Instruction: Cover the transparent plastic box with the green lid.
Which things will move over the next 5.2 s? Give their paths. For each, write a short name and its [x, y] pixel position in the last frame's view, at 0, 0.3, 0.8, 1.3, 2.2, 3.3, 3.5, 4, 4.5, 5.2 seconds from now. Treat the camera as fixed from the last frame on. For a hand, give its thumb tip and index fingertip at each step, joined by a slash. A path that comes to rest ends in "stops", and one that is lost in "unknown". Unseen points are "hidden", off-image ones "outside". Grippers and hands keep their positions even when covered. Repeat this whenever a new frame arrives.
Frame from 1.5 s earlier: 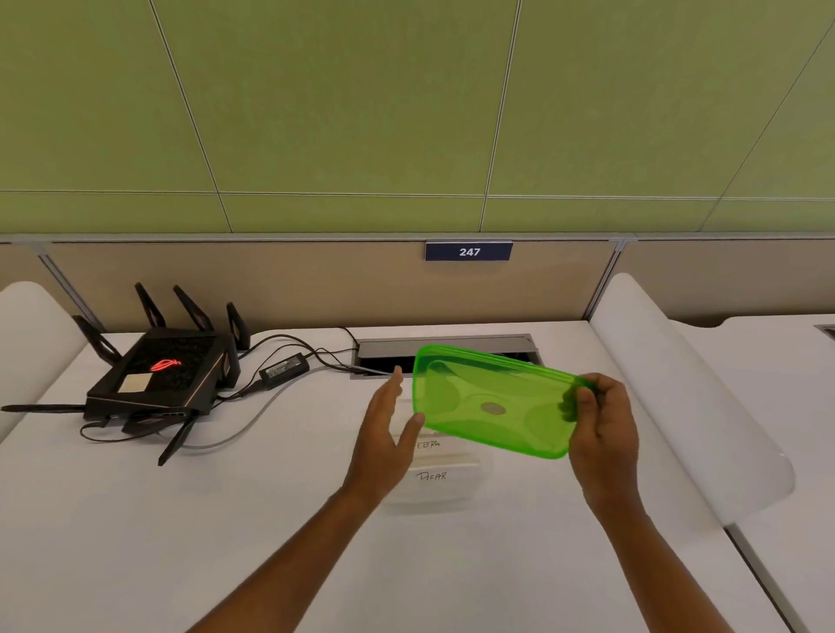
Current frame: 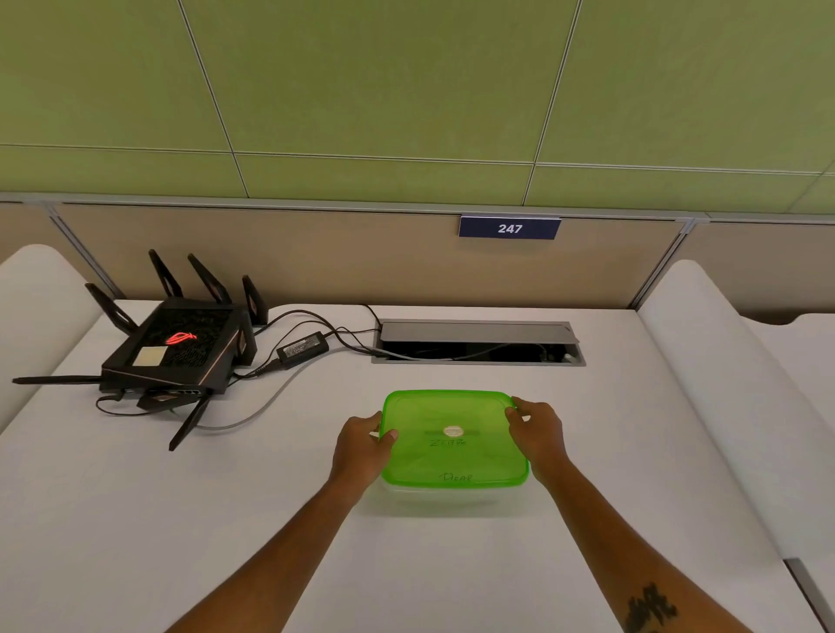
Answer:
green plastic lid: [454, 439] [454, 440] [454, 444] [454, 446] [453, 449] [454, 449] [454, 448] [454, 448] [452, 450] [423, 418]
transparent plastic box: [454, 493] [454, 493] [454, 493] [454, 493] [454, 493] [454, 493] [454, 493] [454, 493] [451, 509] [421, 471]
left hand: [394, 430]/[384, 412] [393, 436]/[393, 427] [394, 444]/[396, 434] [393, 469]/[385, 465] [394, 492]/[382, 480] [396, 489]/[386, 479] [391, 442]/[388, 444] [388, 416]/[386, 426] [382, 419]/[382, 430] [350, 433]/[355, 431]
right hand: [511, 411]/[513, 402] [509, 414]/[511, 407] [510, 418]/[515, 411] [515, 450]/[522, 449] [518, 474]/[519, 471] [507, 483]/[527, 490] [506, 432]/[516, 443] [507, 408]/[520, 424] [515, 407]/[520, 441] [487, 427]/[482, 435]

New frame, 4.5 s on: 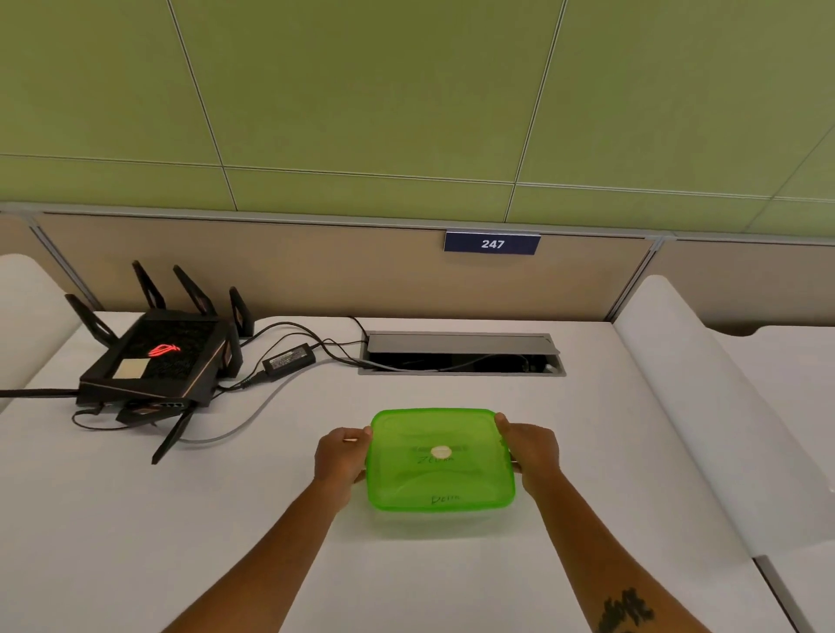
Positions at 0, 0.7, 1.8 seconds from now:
green plastic lid: [440, 458] [411, 427] [390, 397]
transparent plastic box: [440, 514] [411, 479] [390, 443]
left hand: [370, 428]/[370, 440] [338, 443]/[343, 441] [334, 402]/[301, 380]
right hand: [500, 415]/[505, 448] [473, 435]/[469, 442] [447, 388]/[468, 367]

